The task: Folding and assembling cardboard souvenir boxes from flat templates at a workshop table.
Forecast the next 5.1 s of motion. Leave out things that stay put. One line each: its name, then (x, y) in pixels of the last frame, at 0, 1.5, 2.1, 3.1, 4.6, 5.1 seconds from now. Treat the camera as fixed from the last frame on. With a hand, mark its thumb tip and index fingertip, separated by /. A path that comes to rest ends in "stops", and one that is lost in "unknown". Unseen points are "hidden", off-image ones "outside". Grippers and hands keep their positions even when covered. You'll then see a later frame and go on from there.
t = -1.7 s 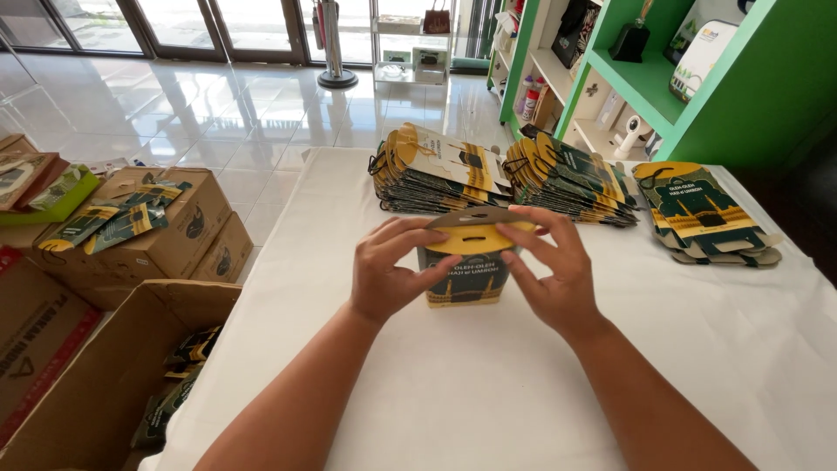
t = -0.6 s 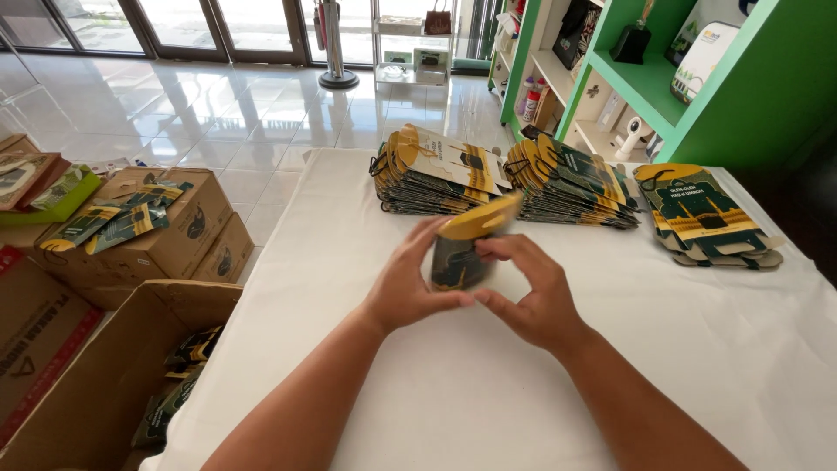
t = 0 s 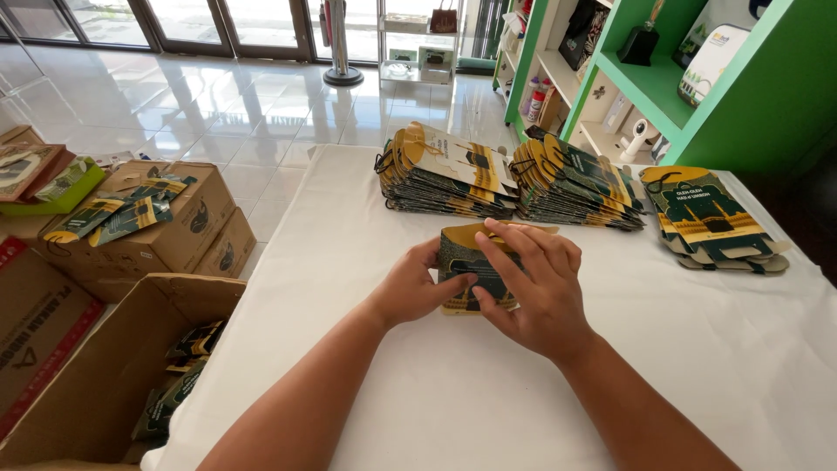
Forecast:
green and yellow souvenir box: (479, 268) (490, 260) stops
left hand: (474, 278)/(475, 257) (446, 230)/(459, 229) (487, 256)/(464, 251) (452, 232)/(463, 248) (487, 283)/(482, 253) (480, 284)/(478, 254)
right hand: (473, 287)/(474, 240) (555, 239)/(506, 232) (499, 250)/(504, 242) (532, 234)/(497, 240) (501, 262)/(504, 263) (522, 267)/(515, 264)

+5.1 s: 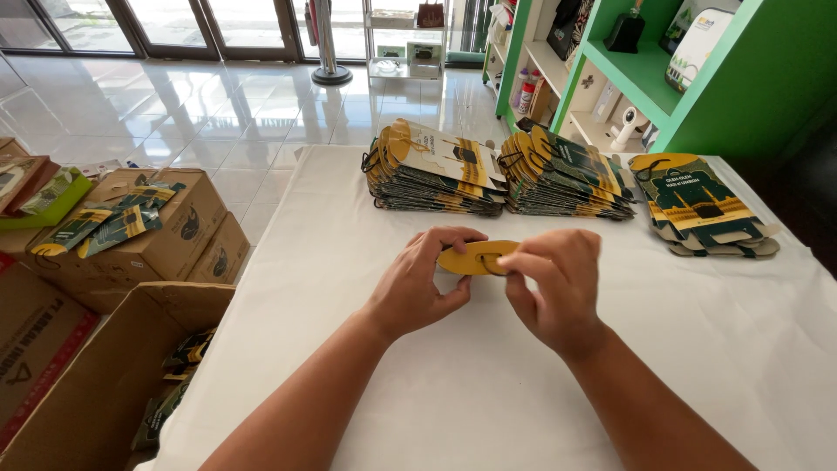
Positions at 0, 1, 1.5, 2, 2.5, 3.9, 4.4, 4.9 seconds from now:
green and yellow souvenir box: (476, 260) (469, 257) (465, 225) (472, 230) (471, 223) (158, 378) stops
left hand: (468, 281)/(464, 252) (452, 246)/(420, 181) (483, 260)/(443, 206) (457, 232)/(462, 231) (468, 270)/(428, 224) (190, 258)/(192, 251) (479, 285)/(479, 263) (476, 284)/(474, 263)
right hand: (508, 263)/(501, 261) (469, 281)/(480, 248) (481, 261)/(476, 220) (488, 243)/(490, 222) (497, 237)/(484, 237) (468, 280)/(461, 277) (520, 240)/(519, 234) (662, 223)/(686, 216)

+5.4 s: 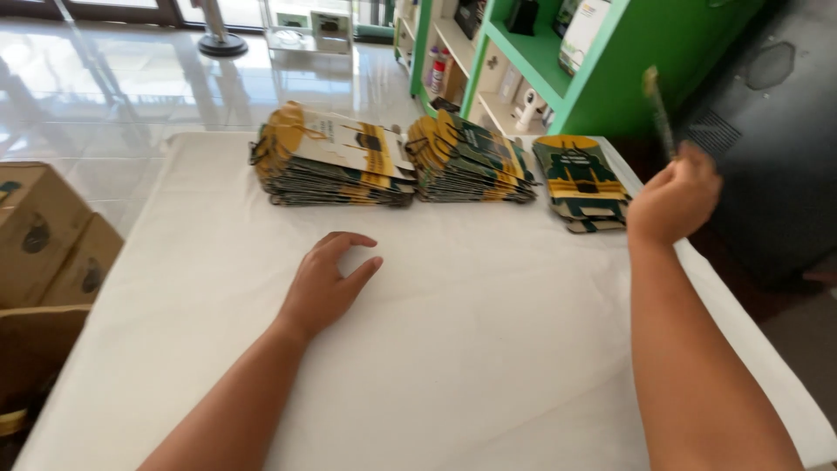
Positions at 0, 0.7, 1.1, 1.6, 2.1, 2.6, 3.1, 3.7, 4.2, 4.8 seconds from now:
green and yellow souvenir box: (664, 128) (317, 260) (312, 278) (316, 255) (317, 272) (311, 297) (312, 278) (311, 286) (278, 315) (286, 319)
left hand: (375, 259)/(372, 247) (323, 242)/(332, 236) (317, 235)/(326, 240) (337, 235)/(338, 232) (357, 251)/(335, 221) (386, 282)/(339, 194) (384, 262)/(342, 204) (398, 282)/(357, 219) (354, 268)/(345, 228) (331, 254)/(345, 243)
right hand: (678, 170)/(684, 145) (389, 252)/(373, 247) (377, 263)/(372, 238) (392, 233)/(386, 227) (399, 242)/(382, 218) (387, 262)/(368, 199) (402, 249)/(388, 197) (388, 253)/(392, 214) (379, 254)/(378, 223) (393, 254)/(384, 232)

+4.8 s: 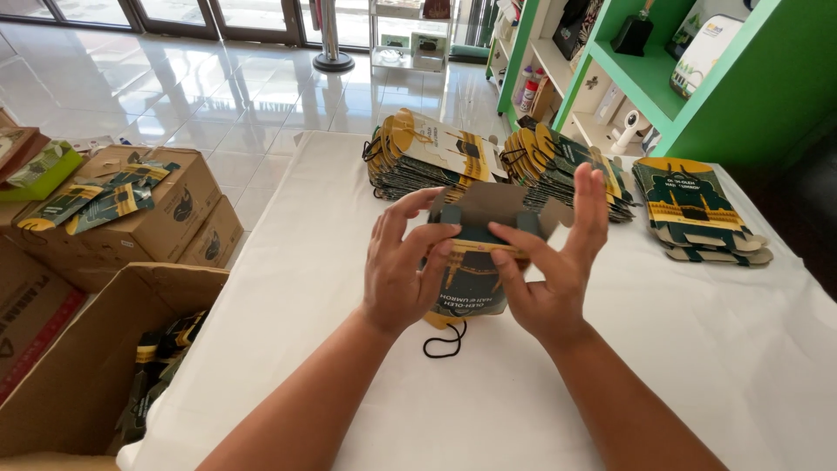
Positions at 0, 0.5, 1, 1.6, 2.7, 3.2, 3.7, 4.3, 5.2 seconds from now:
green and yellow souvenir box: (473, 255) (471, 253) (468, 251) (466, 255) (464, 254) (467, 257) (464, 248) (463, 245) (487, 240)
left hand: (444, 241)/(456, 233) (437, 233)/(449, 232) (425, 225)/(437, 220) (480, 277)/(479, 239) (469, 268)/(469, 256) (448, 261)/(451, 254) (449, 259)/(449, 255) (442, 254)/(423, 197) (486, 271)/(484, 230)
right hand: (498, 248)/(491, 227) (512, 239)/(507, 225) (522, 256)/(501, 223) (473, 279)/(491, 228) (475, 274)/(486, 245) (478, 271)/(486, 263) (484, 259)/(487, 255) (461, 273)/(504, 253) (496, 252)/(495, 230)

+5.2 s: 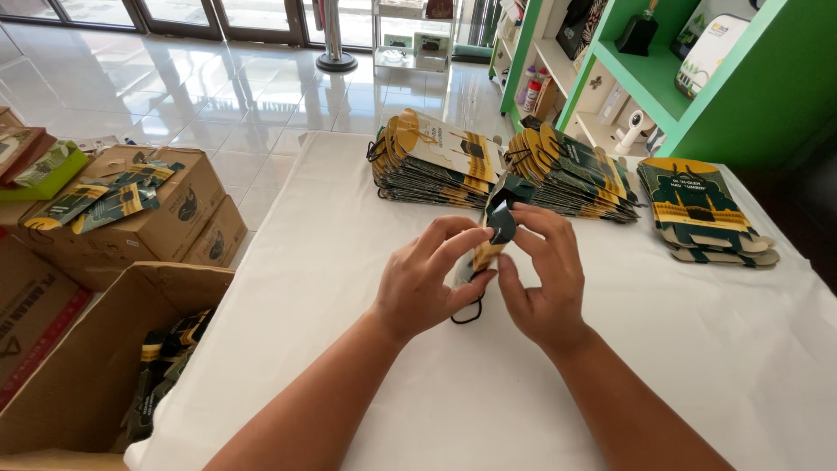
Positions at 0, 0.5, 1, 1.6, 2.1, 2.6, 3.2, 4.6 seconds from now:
green and yellow souvenir box: (492, 238) (482, 245) (478, 245) (476, 245) (477, 245) (476, 225) (499, 249) (495, 247)
left hand: (490, 270)/(489, 229) (500, 283)/(507, 250) (494, 276)/(494, 236) (487, 273)/(479, 252) (491, 272)/(480, 253) (462, 248)/(447, 221) (466, 264)/(470, 244) (480, 272)/(453, 259)
right hand: (500, 250)/(499, 228) (498, 253)/(503, 246) (499, 254)/(511, 237) (501, 260)/(476, 241) (499, 258)/(501, 250) (551, 244)/(560, 203) (480, 259)/(492, 244) (491, 253)/(500, 261)

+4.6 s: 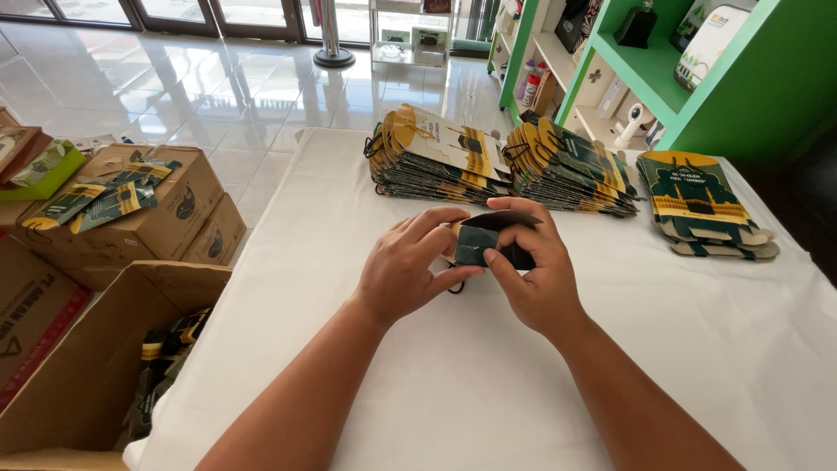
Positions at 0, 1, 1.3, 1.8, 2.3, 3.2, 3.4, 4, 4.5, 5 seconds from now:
green and yellow souvenir box: (490, 242) (464, 234) (454, 229) (455, 225) (470, 218) (469, 232) (484, 251) (456, 225) (479, 247) (477, 246)
left hand: (476, 268)/(449, 255) (468, 257)/(469, 245) (457, 245)/(460, 237) (460, 238)/(462, 234) (445, 231)/(442, 209) (489, 283)/(471, 227) (495, 304)/(490, 246) (478, 266)/(454, 223) (484, 290)/(472, 248) (480, 292)/(467, 249)
right hand: (487, 249)/(496, 256) (478, 249)/(482, 228) (465, 267)/(483, 217) (472, 259)/(474, 233) (503, 234)/(509, 210) (499, 246)/(505, 186) (510, 240)/(508, 189) (486, 250)/(489, 197) (489, 253)/(486, 216) (489, 244)/(501, 222)

